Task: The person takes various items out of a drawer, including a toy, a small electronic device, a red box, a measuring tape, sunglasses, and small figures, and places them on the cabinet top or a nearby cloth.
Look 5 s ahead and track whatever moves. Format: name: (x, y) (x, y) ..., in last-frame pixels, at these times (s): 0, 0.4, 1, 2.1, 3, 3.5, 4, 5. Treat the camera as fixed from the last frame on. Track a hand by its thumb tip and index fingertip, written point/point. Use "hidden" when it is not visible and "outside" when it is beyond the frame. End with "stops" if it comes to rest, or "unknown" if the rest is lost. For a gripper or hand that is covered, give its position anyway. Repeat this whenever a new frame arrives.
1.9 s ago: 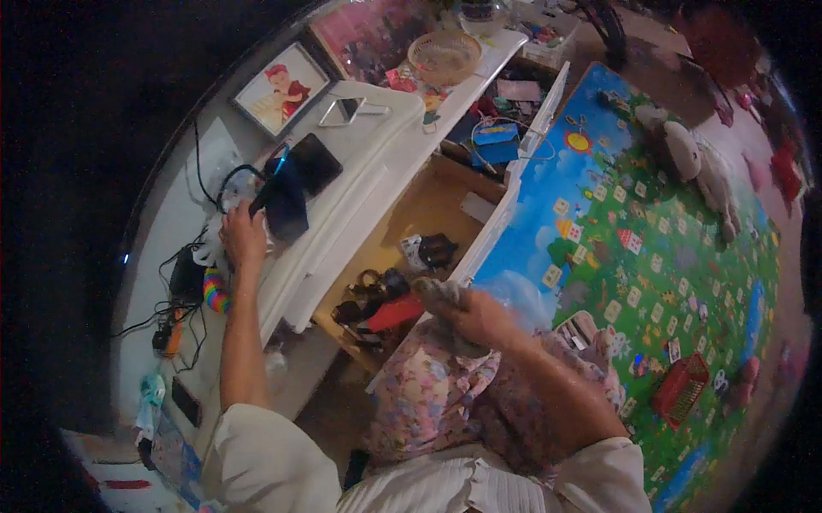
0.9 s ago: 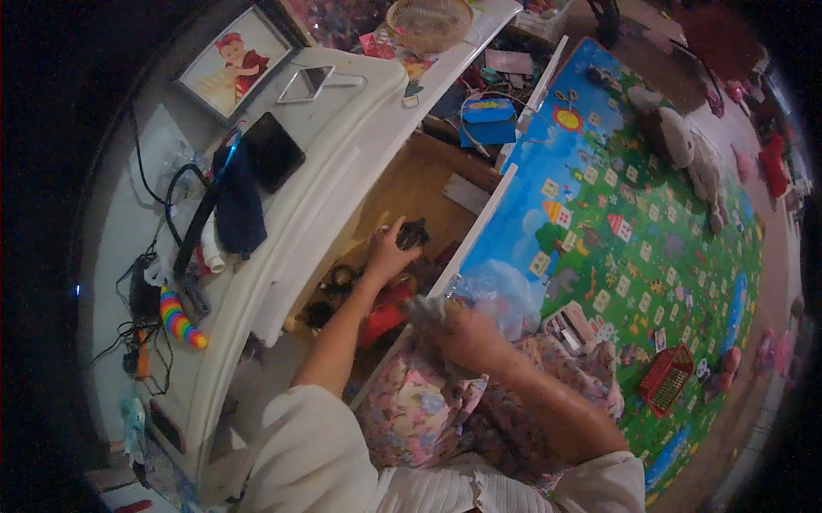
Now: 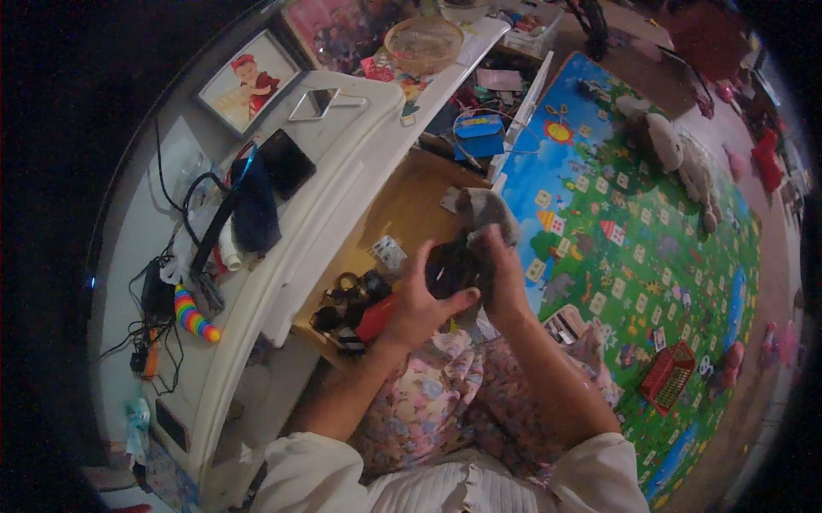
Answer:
grey cleaning cloth: (484, 215) (438, 247) (428, 282) (483, 266) (462, 324) (458, 327) (480, 300) (478, 305)
black plastic device: (450, 269) (428, 295) (390, 266) (248, 207) stops
red box with gold lettering: (375, 319) (375, 319) hidden (397, 308) (419, 254) (413, 260) (424, 250) (439, 256)
left hand: (472, 288)/(447, 242) (411, 268)/(428, 259) (373, 251)/(389, 240) (390, 332)/(391, 302) (391, 314)/(399, 307) (407, 287)/(400, 269) (399, 271)/(372, 240) (408, 273)/(400, 258)
right hand: (505, 225)/(473, 231) (452, 266)/(449, 238) (434, 313)/(420, 285) (497, 242)/(480, 232) (444, 276)/(434, 276) (445, 272)/(434, 265) (470, 255)/(463, 236) (489, 240)/(480, 227)

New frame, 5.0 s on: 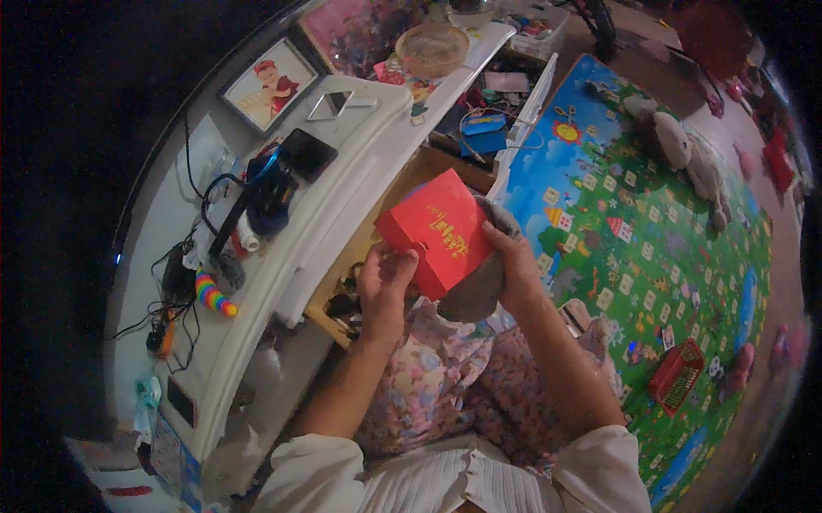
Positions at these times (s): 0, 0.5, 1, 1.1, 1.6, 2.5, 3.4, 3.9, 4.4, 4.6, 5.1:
grey cleaning cloth: (477, 285) (473, 278) (455, 315) (452, 314) (464, 308) (473, 300) (468, 305) (477, 283) (477, 240) (466, 244) (468, 266)
red box with gold lettering: (437, 233) (425, 232) (430, 251) (434, 250) (433, 249) (430, 252) (432, 251) (429, 250) (423, 246) (405, 258) (296, 151)
left hand: (410, 250)/(404, 239) (400, 249)/(378, 225) (392, 253)/(379, 223) (396, 251)/(385, 224) (410, 249)/(396, 225) (403, 246)/(400, 240) (400, 245)/(409, 236) (406, 251)/(401, 238) (397, 267)/(395, 254) (387, 276)/(381, 263) (292, 166)/(288, 161)
right hand: (486, 223)/(479, 213) (480, 226)/(475, 211) (472, 232)/(459, 229) (476, 230)/(465, 225) (475, 232)/(462, 228) (476, 232)/(467, 222) (475, 231)/(462, 226) (455, 243)/(463, 222) (455, 239)/(461, 219) (448, 247)/(453, 223) (469, 238)/(472, 230)

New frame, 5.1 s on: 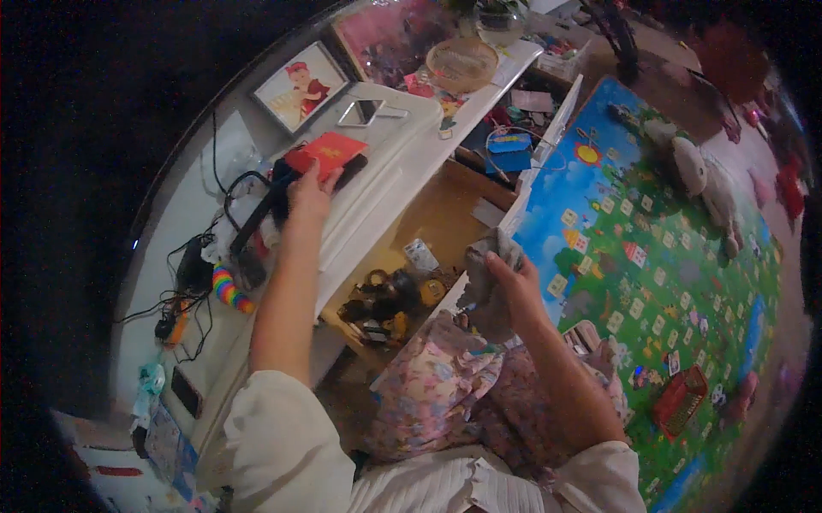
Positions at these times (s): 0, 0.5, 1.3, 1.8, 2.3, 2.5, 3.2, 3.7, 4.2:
grey cleaning cloth: (489, 282) (467, 305) (482, 306) (458, 267) (511, 254) (502, 266) (502, 247) (513, 234) (493, 281)
white smartphone: (488, 213) (488, 213) (488, 213) (477, 239) (466, 266) (458, 259) (480, 271) (495, 279) (423, 167)
left hand: (321, 169)/(317, 165) (423, 243)/(425, 240) (467, 237)/(463, 223) (466, 282)/(467, 254) (443, 253)/(481, 262) (455, 254)/(456, 236) (483, 281)/(488, 263) (481, 299)/(484, 288) (424, 197)/(423, 180)
right hand: (492, 254)/(495, 247) (460, 311)/(462, 296) (479, 315)/(484, 303) (454, 297)/(462, 263) (552, 231)/(519, 225) (548, 240)/(513, 233) (504, 242)/(501, 232) (520, 239)/(513, 233) (516, 252)/(495, 242)

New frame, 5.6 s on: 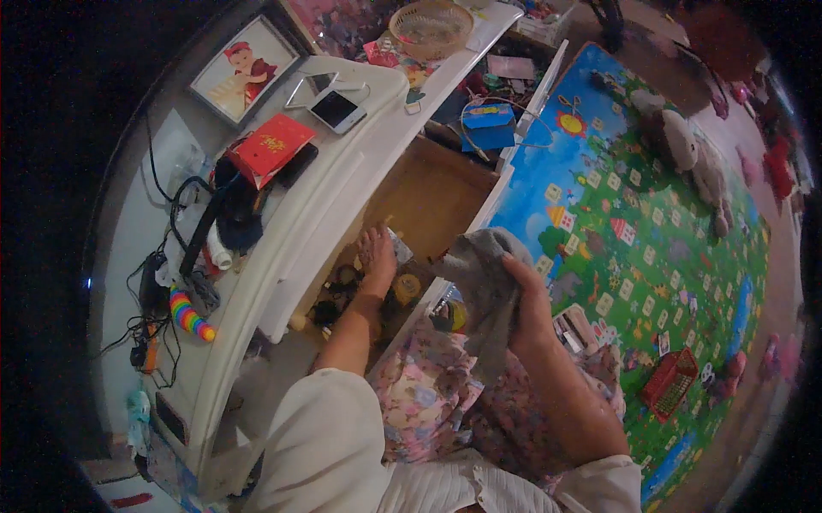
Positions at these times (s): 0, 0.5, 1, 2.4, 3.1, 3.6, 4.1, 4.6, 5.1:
grey cleaning cloth: (484, 285) (450, 260) (476, 293) (469, 297) (364, 315) (407, 308) (438, 301) (429, 303) (419, 309)
small clear plastic packet: (398, 248) (404, 255) (416, 269) (160, 281) stops
yellow measuring tape: (406, 289) hidden hidden hidden hidden (225, 393) (168, 388) (167, 412) (167, 412)
left hand: (384, 248)/(380, 229) (427, 260)/(431, 250) (406, 281)/(414, 270) (409, 292)/(418, 275) (367, 322)/(385, 295) (270, 361)/(238, 338) (190, 353)/(167, 349) (379, 319)/(372, 304) (354, 313)/(355, 307)
right hand: (510, 257)/(485, 251) (456, 286)/(464, 255) (513, 245)/(508, 236) (485, 279)/(477, 266) (388, 318)/(385, 288) (403, 297)/(401, 282) (447, 272)/(440, 260) (436, 278)/(431, 265) (426, 286)/(419, 272)

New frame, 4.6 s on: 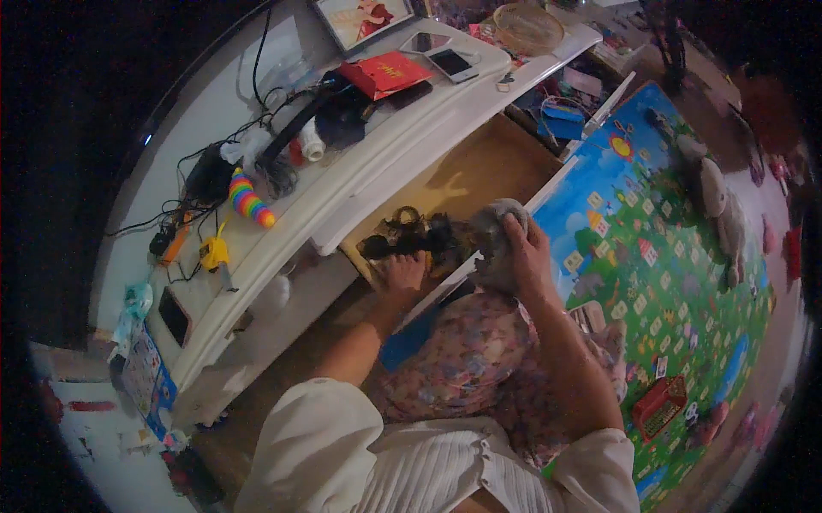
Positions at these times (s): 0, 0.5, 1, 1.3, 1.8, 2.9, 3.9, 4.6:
grey cleaning cloth: (496, 241) (487, 244) (496, 248) (488, 248) (480, 243) (505, 240) (505, 290) (489, 253)
yellow toy vehicle: (425, 263) (425, 263) (417, 264) (413, 265) (408, 265) (507, 223) (527, 236) (254, 244)
left hand: (418, 268)/(415, 253) (399, 254)/(400, 250) (421, 259)/(418, 250) (420, 262)/(413, 253) (397, 270)/(394, 264) (477, 216)/(487, 203) (527, 251)/(505, 204) (266, 248)/(247, 230)
right hand: (512, 216)/(503, 211) (502, 221)/(493, 213) (512, 226)/(501, 219) (501, 226)/(492, 222) (491, 221)/(478, 217) (530, 216)/(502, 204) (514, 229)/(485, 227) (512, 228)/(484, 224)

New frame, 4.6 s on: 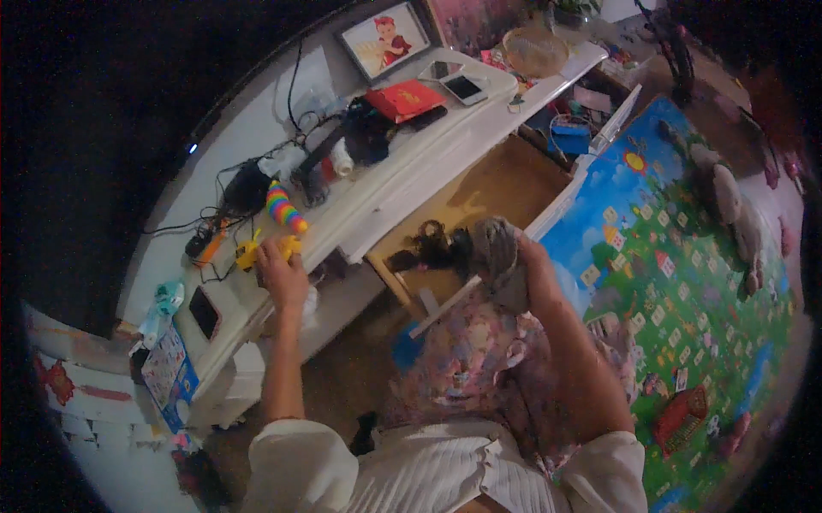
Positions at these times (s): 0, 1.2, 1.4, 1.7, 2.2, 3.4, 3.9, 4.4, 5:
grey cleaning cloth: (497, 258) (514, 251) (509, 248) (483, 227) (541, 200) (534, 249) (539, 253) (562, 239) (558, 222)
yellow toy vehicle: (285, 248) (270, 233) stops
black sunglasses: (414, 259) (423, 247) (421, 250) (500, 195) (534, 225) (542, 178) (606, 212) (588, 228) (571, 249)
left hand: (295, 255)/(279, 237) (422, 259)/(422, 253) (407, 250)/(424, 254) (475, 230)/(493, 226) (524, 259)/(512, 232) (529, 206)/(525, 205) (521, 204)/(525, 212) (560, 266)/(560, 231) (554, 235)/(549, 205)
right hand: (516, 233)/(492, 232) (532, 227)/(513, 225) (520, 229)/(505, 225) (479, 252)/(488, 217) (552, 210)/(538, 205) (581, 200)/(570, 195) (623, 195)/(591, 183) (602, 208)/(569, 200) (584, 207)/(548, 212)

